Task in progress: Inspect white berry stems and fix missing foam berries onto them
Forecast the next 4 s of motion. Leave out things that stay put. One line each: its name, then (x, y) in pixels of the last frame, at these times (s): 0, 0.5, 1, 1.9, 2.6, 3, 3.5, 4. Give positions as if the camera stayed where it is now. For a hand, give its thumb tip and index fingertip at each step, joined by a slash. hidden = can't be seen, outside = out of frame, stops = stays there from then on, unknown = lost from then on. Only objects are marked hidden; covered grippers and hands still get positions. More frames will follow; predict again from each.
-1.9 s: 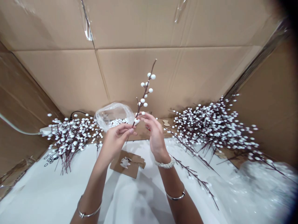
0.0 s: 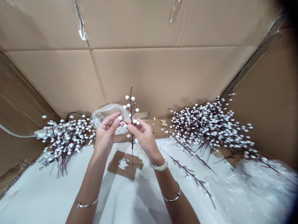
brown stem with white berries: (132, 121) (134, 121) (134, 120) (135, 119) (141, 111) (148, 122) stops
white foam berry: (120, 118) (124, 119) (126, 120) (127, 120) hidden hidden hidden hidden
left hand: (120, 119)/(118, 113) (124, 121)/(123, 116) (125, 121)/(123, 117) (128, 121)/(126, 117) (136, 139)/(137, 145) (138, 139)/(138, 145) (121, 122)/(119, 123) (123, 121)/(121, 120)
right hand: (128, 124)/(126, 124) (128, 125)/(128, 126) (130, 125)/(130, 127) (130, 125)/(129, 125) (145, 117)/(142, 114) (156, 112)/(153, 112) (151, 114)/(151, 114) (149, 114)/(148, 116)

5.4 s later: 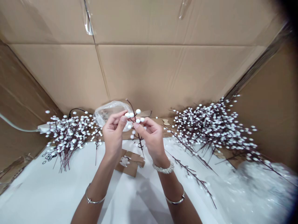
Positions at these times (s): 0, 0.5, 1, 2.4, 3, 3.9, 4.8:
brown stem with white berries: (136, 126) (137, 126) (137, 126) (136, 126) (138, 123) (156, 128) (141, 139)
left hand: (126, 115)/(126, 112) (127, 116)/(126, 113) (128, 117)/(128, 114) (128, 118)/(129, 113) (139, 130)/(140, 131) (119, 122)/(117, 120) (122, 119)/(120, 116)
right hand: (134, 123)/(134, 123) (134, 124)/(134, 123) (134, 125)/(134, 123) (134, 123)/(133, 121) (144, 117)/(142, 112) (166, 111)/(162, 112) (140, 122)/(137, 129)

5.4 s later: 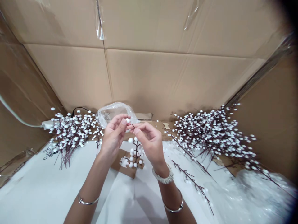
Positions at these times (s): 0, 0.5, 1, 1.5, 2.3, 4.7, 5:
white foam berry: (128, 121) (130, 122) (131, 122) (133, 123) (134, 125) hidden hidden
left hand: (126, 119)/(127, 117) (129, 122)/(130, 118) (130, 122)/(130, 119) (133, 123)/(131, 120) (133, 125)/(132, 122) (60, 136)/(54, 133) (99, 142)/(98, 127)
right hand: (135, 129)/(133, 133) (135, 130)/(132, 133) (135, 130)/(134, 134) (136, 131)/(136, 135) (136, 132)/(135, 135) (165, 118)/(165, 115) (179, 122)/(175, 123)

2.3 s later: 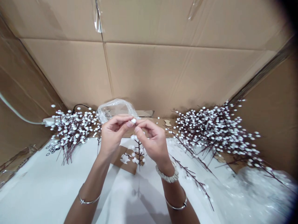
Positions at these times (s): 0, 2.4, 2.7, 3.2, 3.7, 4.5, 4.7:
brown stem with white berries: hidden hidden hidden hidden (189, 150) (157, 113) (144, 112)
left hand: (133, 122)/(132, 119) (60, 133)/(54, 130) (98, 139)/(97, 123) (90, 147)/(93, 133) (92, 149)/(95, 136) (132, 147)/(136, 137) (126, 143)/(127, 152)
right hand: (136, 129)/(135, 132) (165, 114)/(166, 111) (181, 119)/(176, 120) (181, 149)/(179, 147) (178, 146)/(177, 143) (149, 123)/(147, 120) (139, 123)/(138, 118)

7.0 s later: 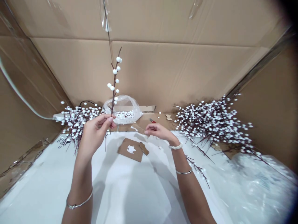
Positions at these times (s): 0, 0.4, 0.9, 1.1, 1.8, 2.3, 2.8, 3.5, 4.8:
brown stem with white berries: (114, 91) (125, 94) (128, 94) (128, 94) (125, 94) (136, 95) (139, 97) (139, 96) (146, 101)
small cardboard glue strip: (139, 129) (145, 114) (143, 114) (142, 114) (143, 114) (154, 104) (154, 104) (161, 101) hidden
left hand: (113, 118)/(115, 119) (123, 120)/(124, 122) (127, 120)/(127, 122) (127, 120)/(127, 123) (126, 120)/(125, 122) (129, 122)/(128, 125) (130, 123)/(130, 126) (129, 123)/(129, 126) (131, 126)/(132, 129)
right hand: (144, 132)/(146, 134) (150, 119)/(150, 121) (148, 120)/(148, 122) (148, 120)/(148, 123) (149, 120)/(149, 122) (159, 115)/(158, 116) (159, 114)/(158, 115) (165, 112)/(163, 113) unknown

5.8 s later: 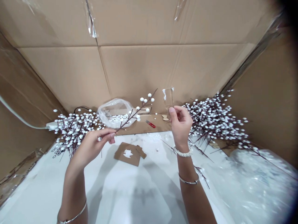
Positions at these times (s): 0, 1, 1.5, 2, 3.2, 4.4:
brown stem with white berries: (135, 114) (138, 114) (138, 115) (133, 113) (129, 105) (159, 91)
small cardboard glue strip: (169, 100) (166, 100) (166, 100) (166, 100) (137, 148) (137, 148)
left hand: (115, 134)/(115, 140) (116, 135)/(116, 143) (116, 135)/(116, 142) (114, 134)/(113, 142) (116, 129)/(118, 133) (127, 113)/(125, 112)
right hand: (171, 108)/(170, 110) (170, 109)/(168, 110) (170, 109)/(168, 110) (169, 109)/(167, 110) (138, 137)/(136, 139) (152, 113)/(152, 114)

